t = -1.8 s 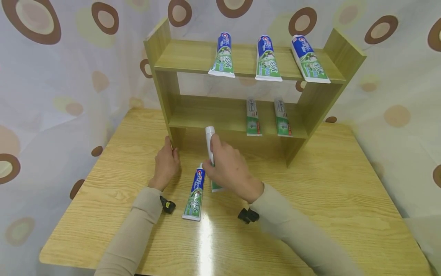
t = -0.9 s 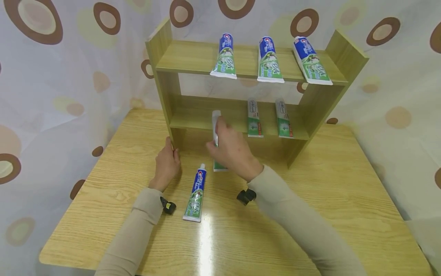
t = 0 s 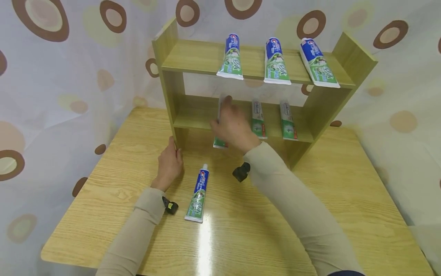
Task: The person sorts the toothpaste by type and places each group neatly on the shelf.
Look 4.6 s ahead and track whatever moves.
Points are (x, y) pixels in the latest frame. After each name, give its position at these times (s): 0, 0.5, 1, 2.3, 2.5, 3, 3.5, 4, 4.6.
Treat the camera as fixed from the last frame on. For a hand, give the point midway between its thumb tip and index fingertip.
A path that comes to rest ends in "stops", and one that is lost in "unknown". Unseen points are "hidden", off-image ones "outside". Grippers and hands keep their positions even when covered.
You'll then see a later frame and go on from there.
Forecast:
right hand: (224, 113) (228, 105) (229, 102) (221, 109) (223, 108) (222, 111) (214, 133) (206, 154) (203, 174)

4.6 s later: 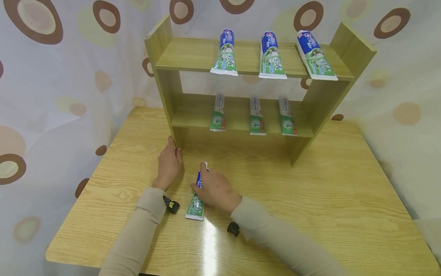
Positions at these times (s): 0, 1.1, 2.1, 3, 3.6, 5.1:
blue and green toothpaste tube: (198, 192) (199, 192) (201, 193) (200, 181) (187, 154) (183, 79)
right hand: (203, 173) (201, 179) (202, 178) (201, 167) (187, 139) (181, 64)

